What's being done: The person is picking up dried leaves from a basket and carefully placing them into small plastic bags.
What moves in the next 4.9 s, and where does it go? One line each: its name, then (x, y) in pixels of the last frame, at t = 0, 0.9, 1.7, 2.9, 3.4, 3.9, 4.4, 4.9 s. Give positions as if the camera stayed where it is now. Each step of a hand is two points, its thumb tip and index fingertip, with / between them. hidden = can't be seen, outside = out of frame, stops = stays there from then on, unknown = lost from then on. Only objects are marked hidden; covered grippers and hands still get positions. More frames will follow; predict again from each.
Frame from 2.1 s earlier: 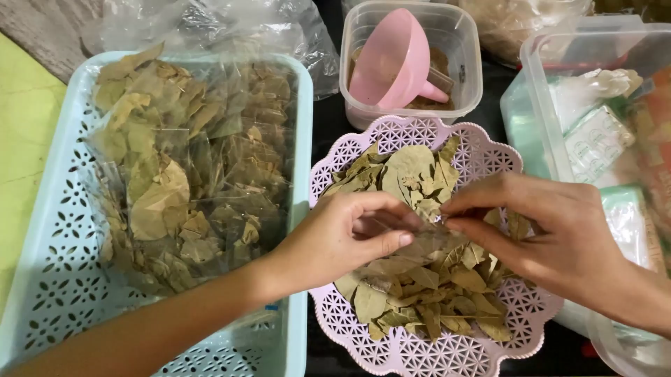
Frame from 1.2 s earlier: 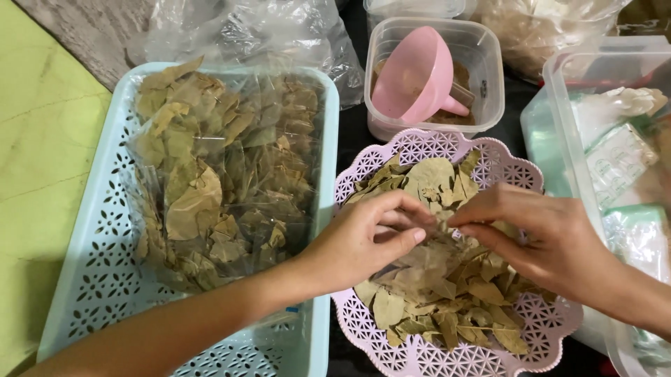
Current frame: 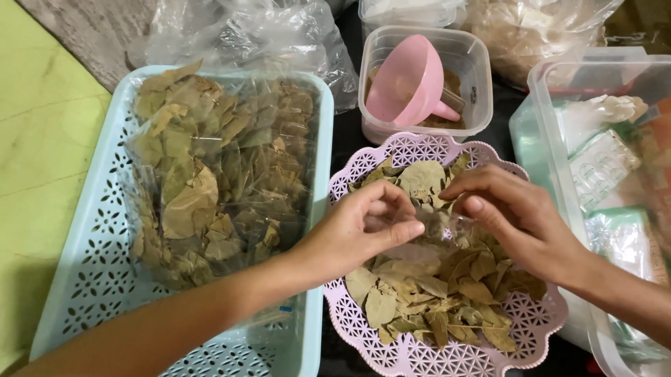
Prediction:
small clear plastic bag of dried leaves: (421, 246) (409, 251) (136, 140) (140, 153) stops
printed pack of small plastic bags: (260, 317) (260, 317) (260, 317) (230, 325) (236, 331) (237, 321) (223, 314) (220, 310)
left hand: (417, 231)/(412, 216) (411, 228)/(410, 224) (148, 104)/(166, 118) (248, 313)/(265, 299) (261, 303)/(247, 317) (257, 275)/(278, 258) (235, 252)/(249, 258) (244, 250)/(248, 265)
right hand: (469, 202)/(444, 194) (454, 207)/(443, 214) (447, 218)/(436, 218) (445, 228)/(437, 221) (442, 232)/(436, 222) (439, 237)/(428, 228) (301, 317)/(284, 309) (291, 300)/(292, 306)

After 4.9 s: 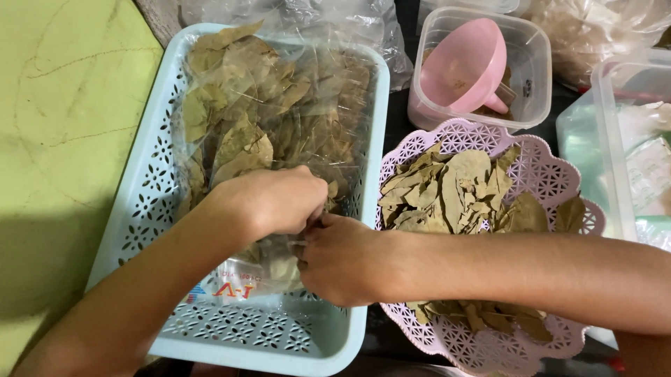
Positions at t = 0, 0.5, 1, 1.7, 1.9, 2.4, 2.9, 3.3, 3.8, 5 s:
left hand: (287, 219)/(290, 234) (294, 211)/(298, 225) (295, 206)/(301, 222) (294, 203)/(301, 220) (292, 209)/(297, 228) (288, 218)/(294, 230) (287, 216)/(291, 228) (274, 219)/(276, 235) (269, 208)/(272, 226) (273, 207)/(277, 230)
right hand: (327, 272)/(326, 278) (318, 275)/(298, 270) (318, 260)/(314, 265) (328, 272)/(316, 277) (314, 258)/(283, 260) (314, 262)/(297, 268) (315, 270)/(300, 275) (331, 257)/(326, 266) (314, 248)/(312, 262) (322, 250)/(319, 264)

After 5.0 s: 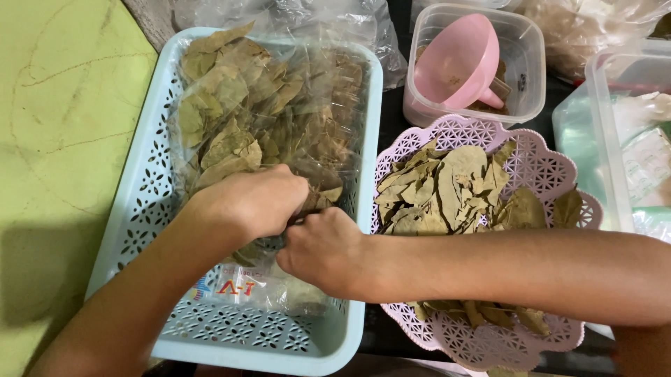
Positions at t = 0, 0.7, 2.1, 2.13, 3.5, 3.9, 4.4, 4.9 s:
small clear plastic bag: (288, 243) (312, 244) (493, 231) (490, 228) (478, 255) (477, 255) (470, 247) (462, 251)
printed pack of small plastic bags: (262, 288) (260, 291) (296, 295) stops
left hand: (268, 208)/(272, 231) (288, 258)/(287, 245) (458, 208)/(430, 156) (461, 203)/(430, 157) (470, 243)/(479, 239) (476, 249)/(482, 237) (482, 258)/(475, 246) (478, 255)/(474, 242)
right hand: (319, 250)/(316, 264) (332, 230)/(344, 229) (515, 204)/(509, 201) (517, 201)/(513, 196) (490, 232)/(485, 219) (497, 243)/(499, 211) (507, 257)/(504, 223) (505, 240)/(497, 218)

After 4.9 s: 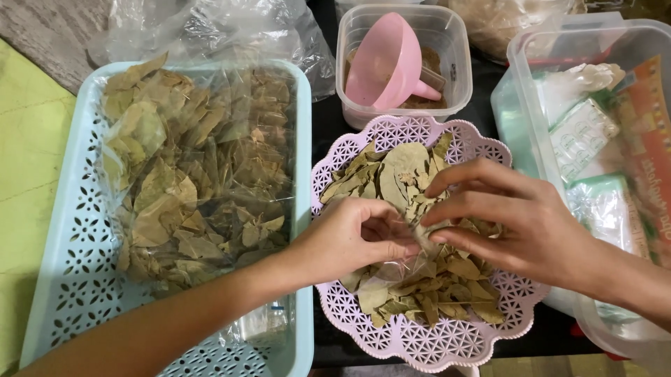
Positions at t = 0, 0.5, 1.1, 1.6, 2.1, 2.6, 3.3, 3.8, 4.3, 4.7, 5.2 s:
small clear plastic bag: (398, 257) (404, 256) (397, 265) (394, 265) (394, 253) (421, 260) (420, 266) (420, 265) (418, 250) stops
broad dried bay leaf: hidden hidden hidden hidden hidden hidden hidden (428, 186) (433, 194) (471, 185) (468, 201)
left hand: (416, 257)/(413, 243) (411, 255)/(409, 241) (411, 249)/(411, 233) (412, 253)/(412, 239) (415, 247)/(421, 226) (418, 268)/(418, 253) (413, 278)/(419, 265) (415, 277)/(421, 260) (413, 257)/(415, 242) (412, 251)/(416, 238) (413, 255)/(415, 234)
right hand: (435, 241)/(424, 220) (432, 260)/(426, 236) (438, 236)/(445, 219) (433, 238)/(431, 220) (431, 240)/(435, 231) (447, 194)/(437, 185) (426, 207)/(404, 183) (430, 211)/(428, 196) (460, 191)/(455, 181) (489, 174)/(487, 143) (479, 193)/(478, 157)

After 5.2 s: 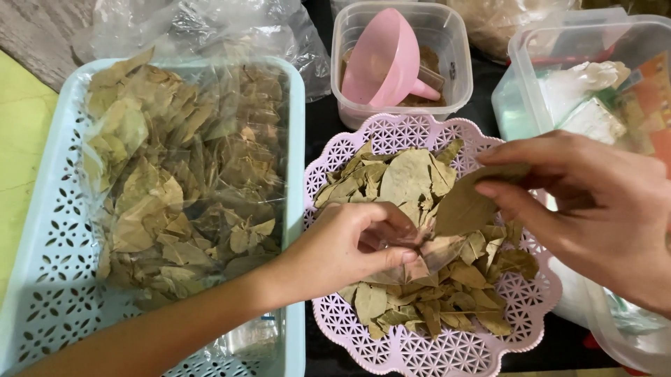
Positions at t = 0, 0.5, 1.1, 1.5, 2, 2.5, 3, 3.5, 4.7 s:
small clear plastic bag: (419, 257) (408, 258) (398, 257) (400, 232) (411, 222) (409, 230) (408, 250) (391, 261) (398, 238)
broad dried bay leaf: (472, 201) (437, 222) (402, 252) (395, 237) (408, 232) (409, 236) (409, 257) (389, 268) (384, 247)
left hand: (413, 261)/(416, 239) (411, 257)/(415, 244) (406, 241)/(413, 233) (392, 218)/(406, 206) (398, 214)/(404, 189) (405, 227)/(405, 183) (409, 244)/(414, 184) (388, 266)/(389, 209) (389, 249)/(382, 207)
right hand: (484, 192)/(483, 154) (452, 225)/(435, 189) (436, 238)/(416, 219) (466, 171)/(442, 152) (438, 205)/(441, 180) (434, 201)/(424, 192) (427, 223)/(414, 214) (406, 232)/(393, 221) (376, 266)/(382, 265)

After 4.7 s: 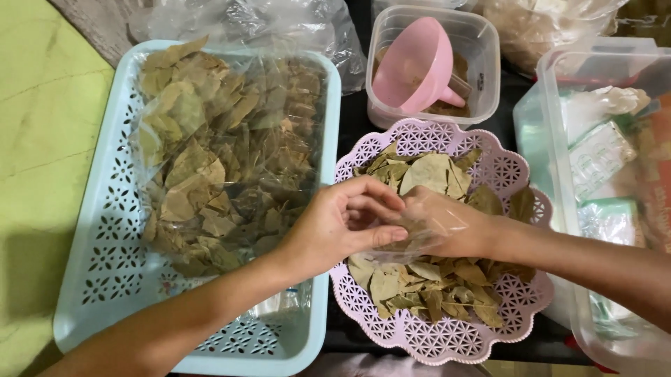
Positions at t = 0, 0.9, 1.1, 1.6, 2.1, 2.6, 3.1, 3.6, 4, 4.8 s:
small clear plastic bag: (417, 230) (418, 225) (416, 229) (418, 223) (416, 223) (416, 224) (409, 221) (403, 231) (417, 220) (417, 221)
long dried bay leaf: hidden hidden hidden (422, 169) (498, 154) (450, 185) (436, 198) (404, 226) stops
left hand: (409, 240)/(405, 202) (402, 233)/(400, 200) (400, 232)/(399, 199) (395, 237)/(397, 206) (399, 235)/(398, 207) (401, 232)/(401, 208) (398, 229)/(397, 203) stops
right hand: (391, 253)/(397, 252) (414, 231)/(407, 213) (421, 227)/(401, 208) (435, 199)/(420, 187) (513, 155)/(553, 112) (502, 176)/(526, 174) (477, 192)/(498, 170) (449, 208)/(423, 200) (460, 217)/(442, 194) (464, 177)/(455, 163)

